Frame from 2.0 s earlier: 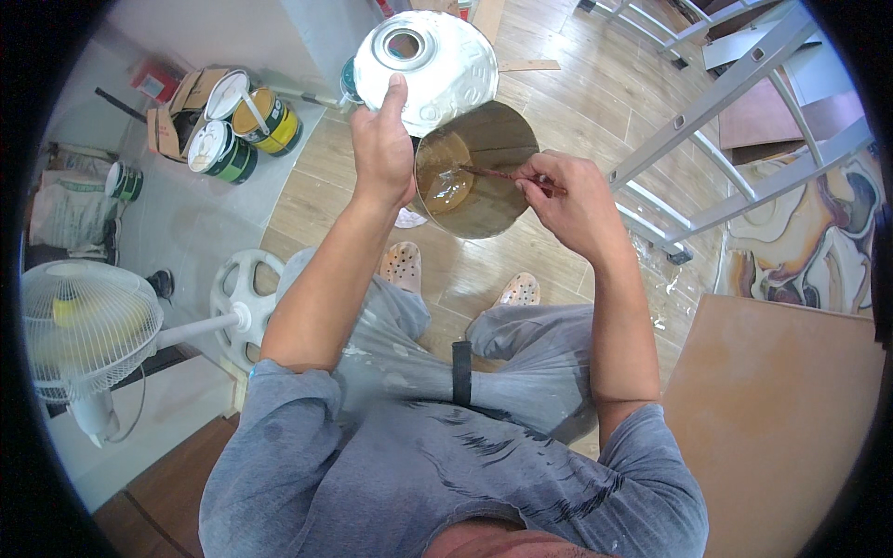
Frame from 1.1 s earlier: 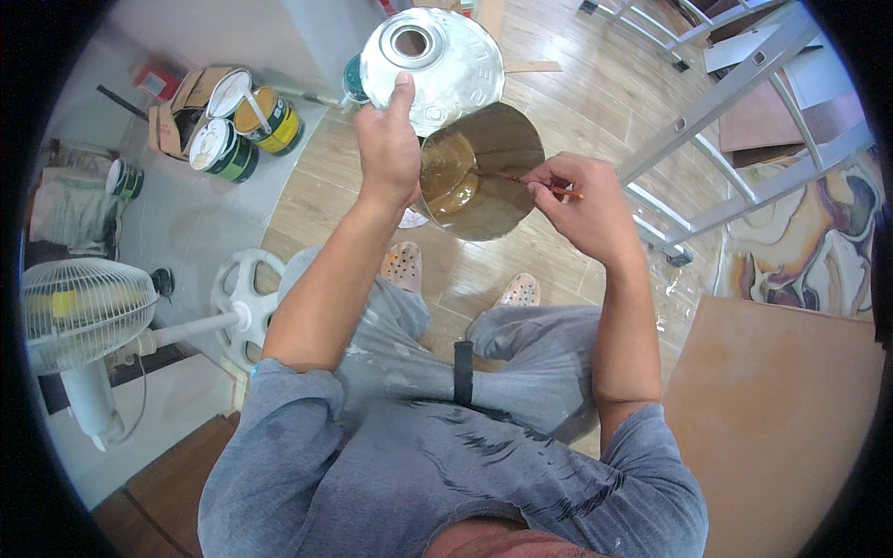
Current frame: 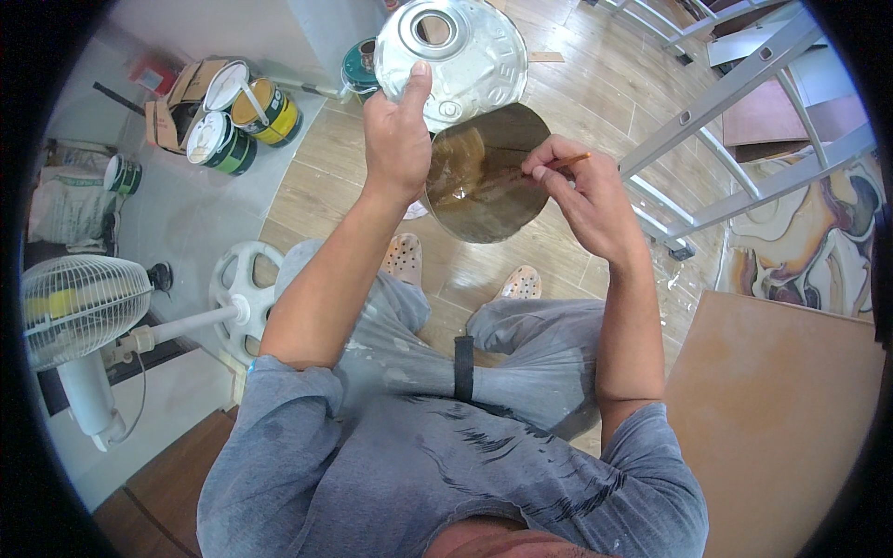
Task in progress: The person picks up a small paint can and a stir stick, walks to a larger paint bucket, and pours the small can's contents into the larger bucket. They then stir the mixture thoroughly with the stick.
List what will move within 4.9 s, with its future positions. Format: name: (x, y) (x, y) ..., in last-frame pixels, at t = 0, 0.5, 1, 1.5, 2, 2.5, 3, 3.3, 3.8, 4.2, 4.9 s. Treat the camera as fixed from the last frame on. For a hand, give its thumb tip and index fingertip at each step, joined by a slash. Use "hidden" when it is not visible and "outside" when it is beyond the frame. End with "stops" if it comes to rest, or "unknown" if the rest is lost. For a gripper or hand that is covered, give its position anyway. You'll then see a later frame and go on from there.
large metal can with attached lid: (486, 170) (485, 170) (483, 169) (485, 167) (484, 164) (481, 164) (479, 159) (479, 157) (471, 158) (467, 153) (474, 150)
long thin red paintbrush: (522, 174) (520, 177) (534, 167) (547, 153) (543, 150) (527, 166) (537, 155) (532, 165) (538, 155) (541, 156) (554, 147)
left hand: (419, 64)/(442, 56) (418, 63)/(441, 57) (417, 63)/(438, 54) (416, 62)/(438, 55) (412, 61)/(429, 50) (411, 62)/(429, 51) (406, 61)/(425, 52) (403, 60)/(420, 50) (402, 61)/(425, 56) (393, 60)/(413, 53) (393, 58)/(410, 47)
right hand: (537, 170)/(533, 171) (538, 178)/(531, 174) (553, 158)/(546, 158) (576, 144)/(566, 145) (568, 148)/(560, 148) (542, 164)/(537, 159) (560, 158)/(550, 150) (553, 167)/(543, 160) (562, 165)/(552, 159) (561, 160)/(550, 160) (574, 148)/(559, 153)

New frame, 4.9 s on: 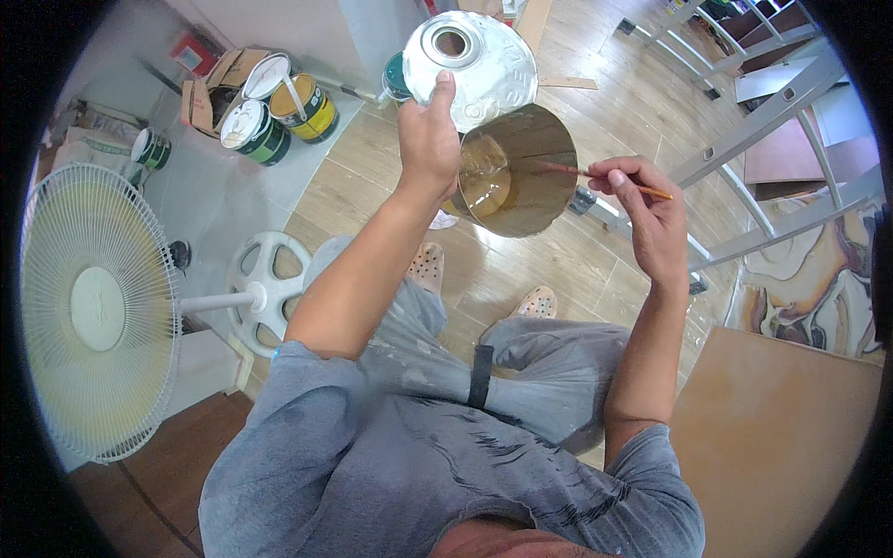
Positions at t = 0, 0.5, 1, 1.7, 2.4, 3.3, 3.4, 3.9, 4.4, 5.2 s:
large metal can with attached lid: (513, 169) (508, 185) (528, 213) (531, 223) stops
long thin red paintbrush: (586, 173) (658, 180) (673, 193) (666, 180) (677, 184) (684, 179) (680, 170) (590, 118) (422, 87) (356, 72)
small open tin can: (410, 65) (410, 65) (410, 65) (410, 65) (410, 65) (410, 65) (408, 63) (401, 67) (452, 97) (391, 94)
round white rag: (442, 219) (442, 219) (442, 219) (442, 219) (442, 219) (442, 219) (442, 219) (442, 219) (442, 219) (450, 269)
left hand: (442, 72)/(458, 63) (471, 117)/(478, 114) (476, 183)/(472, 174) (507, 237)/(496, 201) (555, 275)/(549, 225) (484, 108)/(462, 98) (430, 75)/(400, 67) (420, 76)/(399, 70) (459, 117)/(458, 87) (408, 116)/(397, 80)
right hand: (605, 175)/(590, 178) (743, 177)/(726, 169) (738, 214)/(728, 203) (732, 197)/(721, 188) (736, 202)/(725, 191) (726, 202)/(718, 193) (721, 199)/(713, 190) (643, 160)/(635, 158) (464, 129)/(457, 128) (448, 263)/(448, 251)

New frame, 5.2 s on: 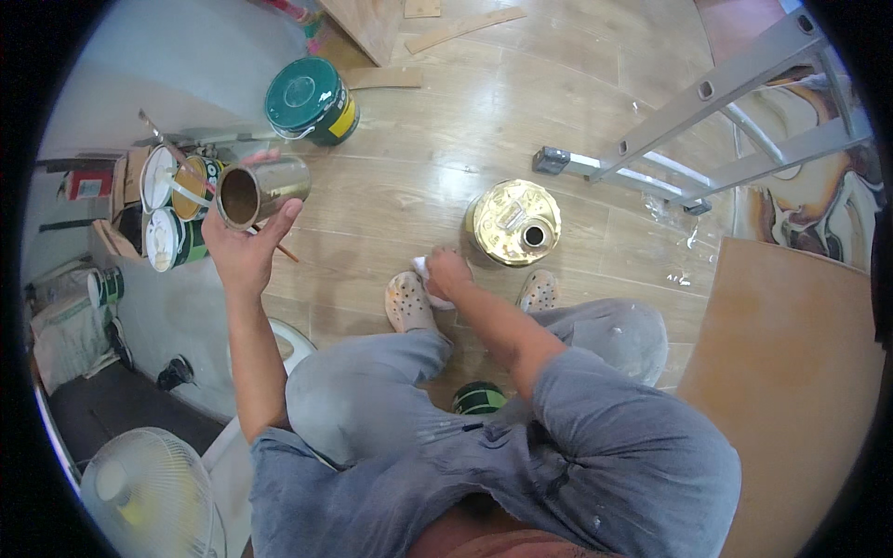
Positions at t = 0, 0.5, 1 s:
long thin red paintbrush: (209, 186) (220, 256) (280, 156)
small open tin can: (262, 190) (297, 425) (387, 184)
round white rag: (434, 283) (539, 202) (552, 204)
left hand: (299, 201)/(264, 155) (379, 260)/(314, 172) (434, 232)/(389, 161)
right hand: (430, 278)/(425, 264) (516, 195)/(497, 173) (517, 232)/(505, 221)

